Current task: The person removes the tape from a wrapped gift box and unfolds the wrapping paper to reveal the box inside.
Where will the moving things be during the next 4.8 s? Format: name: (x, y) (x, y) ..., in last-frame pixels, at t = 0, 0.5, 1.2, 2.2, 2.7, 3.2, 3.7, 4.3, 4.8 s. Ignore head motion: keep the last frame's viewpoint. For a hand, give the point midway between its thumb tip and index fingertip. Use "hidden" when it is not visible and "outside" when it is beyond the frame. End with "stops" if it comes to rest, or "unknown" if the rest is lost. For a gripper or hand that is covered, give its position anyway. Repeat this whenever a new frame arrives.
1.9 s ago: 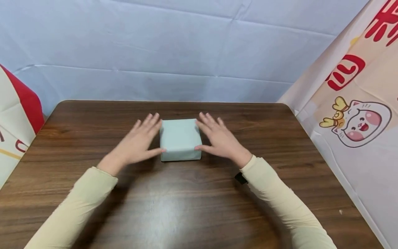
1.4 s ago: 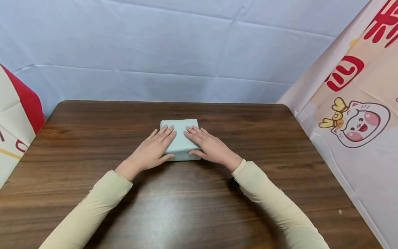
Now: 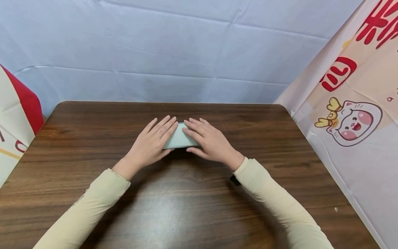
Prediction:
mint green and blue wrapping paper: (180, 136) (180, 137) (183, 148) (184, 146) stops
right hand: (191, 138) (190, 131) (191, 129) (190, 128) (190, 127) (197, 136) (200, 137) stops

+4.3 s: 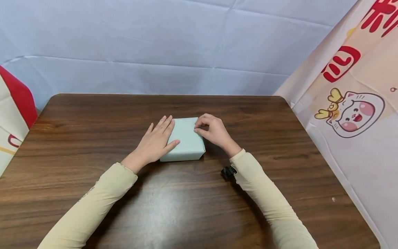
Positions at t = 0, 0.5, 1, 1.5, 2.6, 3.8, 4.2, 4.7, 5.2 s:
mint green and blue wrapping paper: (184, 139) (184, 139) (184, 139) (185, 139) (180, 146) stops
right hand: (199, 130) (199, 131) (207, 127) (213, 128) (210, 122) (182, 128) unknown

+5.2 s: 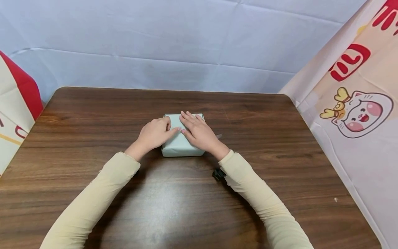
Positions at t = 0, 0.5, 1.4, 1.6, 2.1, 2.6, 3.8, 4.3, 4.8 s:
left hand: (177, 130) (172, 129) (141, 135) (136, 139) (179, 123) (186, 125) unknown

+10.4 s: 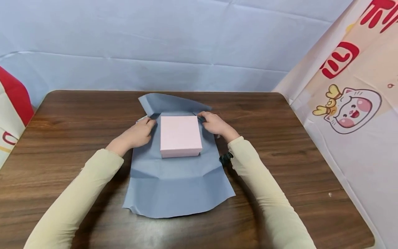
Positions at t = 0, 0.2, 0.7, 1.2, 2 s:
left hand: (158, 127) (156, 122) (158, 127) (158, 136) (156, 172)
right hand: (205, 118) (205, 118) (198, 117) (203, 122) (214, 169)

